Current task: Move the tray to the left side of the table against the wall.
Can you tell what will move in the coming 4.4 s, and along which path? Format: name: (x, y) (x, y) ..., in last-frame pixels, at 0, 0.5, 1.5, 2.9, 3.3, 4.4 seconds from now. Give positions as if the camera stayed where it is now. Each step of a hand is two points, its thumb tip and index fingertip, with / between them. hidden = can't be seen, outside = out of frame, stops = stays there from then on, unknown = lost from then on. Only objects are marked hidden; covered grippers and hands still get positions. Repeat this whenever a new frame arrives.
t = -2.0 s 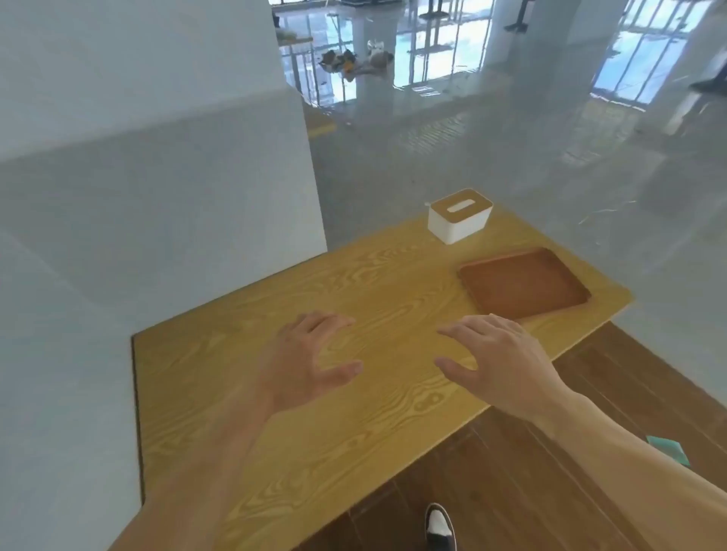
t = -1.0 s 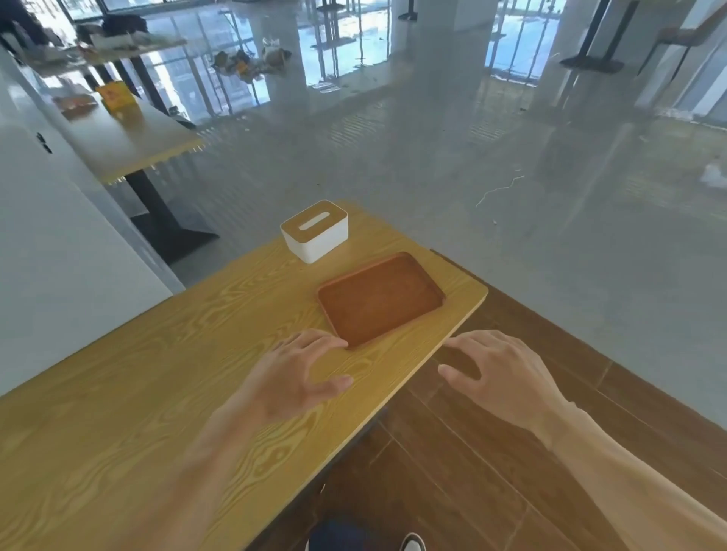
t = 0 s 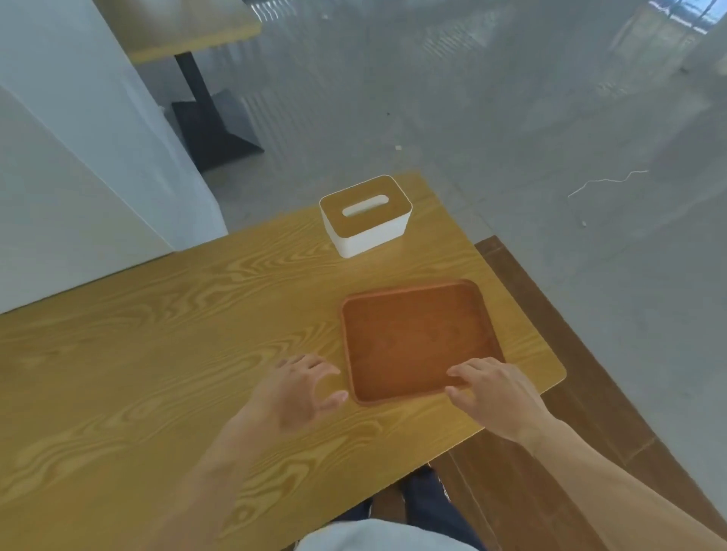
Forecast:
brown wooden tray: (420, 341) (424, 339) (426, 325) outside (78, 485) (103, 364)
left hand: (346, 390)/(337, 369) (351, 335)/(329, 323) (347, 340)/(333, 310) outside outside (14, 390)/outside
right hand: (447, 382)/(446, 368) (481, 379)/(493, 411) (482, 365)/(497, 358) (202, 522)/(224, 469) (188, 465)/(216, 428) (172, 397)/(207, 389)

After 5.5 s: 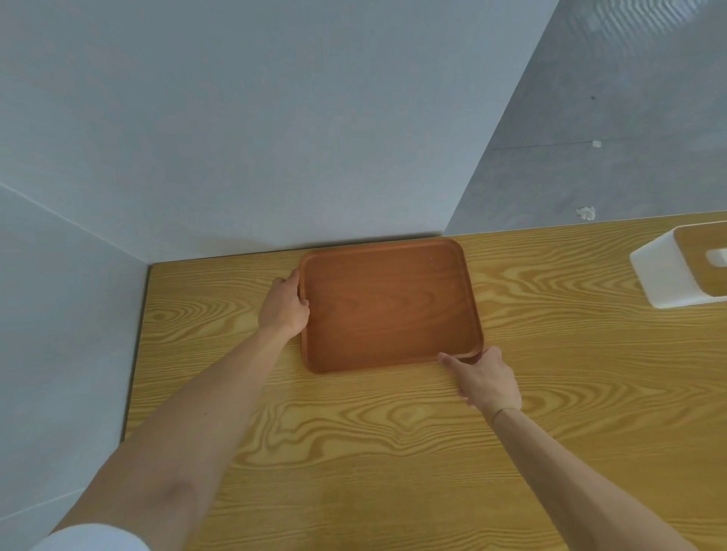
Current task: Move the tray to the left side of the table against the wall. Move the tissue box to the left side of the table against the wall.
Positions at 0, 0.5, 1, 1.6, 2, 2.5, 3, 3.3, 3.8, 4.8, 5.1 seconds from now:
left hand: (304, 297)/(301, 274) (333, 333)/(297, 300) (339, 373)/(297, 323) (337, 361)/(298, 313) (337, 363)/(295, 313) (344, 382)/(330, 352) outside/(580, 497) outside outside outside outside
right hand: (441, 352)/(477, 363) (450, 359)/(492, 327) (448, 360)/(487, 312) (448, 349)/(483, 303) (450, 350)/(489, 304) (491, 408)/(503, 395) outside outside outside outside outside

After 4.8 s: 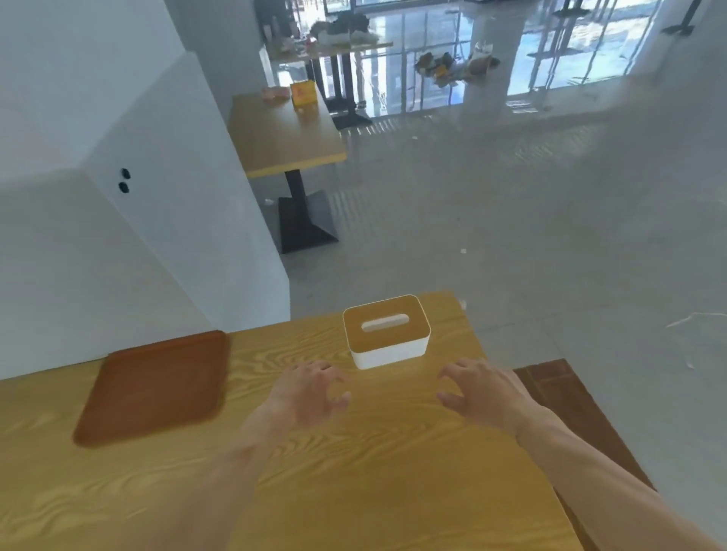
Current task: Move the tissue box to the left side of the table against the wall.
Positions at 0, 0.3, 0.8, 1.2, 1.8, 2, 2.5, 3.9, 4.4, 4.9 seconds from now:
white tissue box with wooden lid: (386, 331) (386, 331) (386, 331) (387, 334) (386, 335) (388, 342) (382, 359) outside outside outside
left hand: (350, 392)/(345, 377) (354, 373)/(347, 363) (360, 343)/(346, 318) (380, 355)/(356, 298) (384, 354)/(363, 298) (384, 362)/(364, 303) (381, 392)/(355, 320) outside outside outside
right hand: (437, 388)/(437, 372) (442, 358)/(439, 346) (422, 331)/(418, 305) (406, 349)/(398, 285) (399, 350)/(392, 291) (399, 357)/(393, 296) (399, 382)/(386, 309) outside outside outside

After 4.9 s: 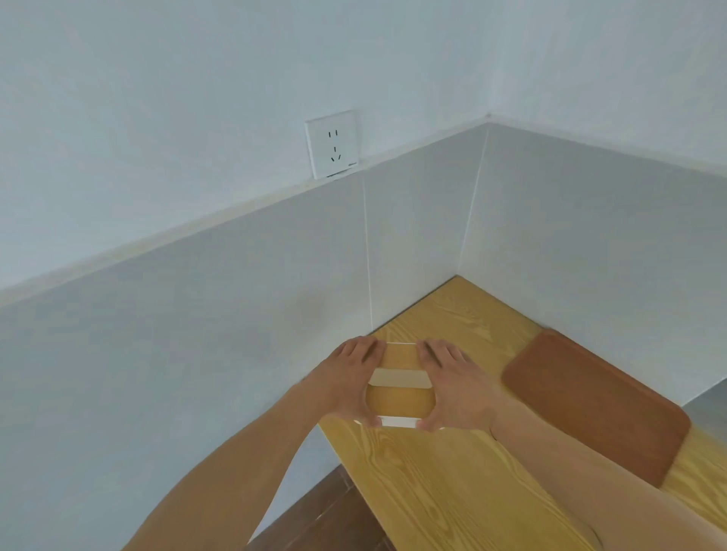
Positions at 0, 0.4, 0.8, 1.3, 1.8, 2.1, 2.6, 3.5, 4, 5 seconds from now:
white tissue box with wooden lid: (400, 384) (428, 344) (442, 337) (435, 335) (434, 333) (436, 326) (437, 325) (455, 292) (460, 284) (469, 277)
left hand: (384, 422)/(384, 338) (406, 371)/(422, 309) (414, 353)/(448, 307) (410, 347)/(444, 308) (408, 344)/(441, 305) (415, 350)/(423, 304) (409, 357)/(415, 318) (435, 314)/(441, 285) (438, 305)/(446, 278) (445, 297)/(454, 271)
right hand: (412, 420)/(419, 337) (430, 372)/(455, 310) (433, 362)/(476, 314) (426, 356)/(467, 318) (424, 355)/(464, 318) (418, 352)/(458, 331) (417, 369)/(444, 353) (442, 325)/(467, 307) (447, 317)/(472, 299) (455, 309)/(478, 290)

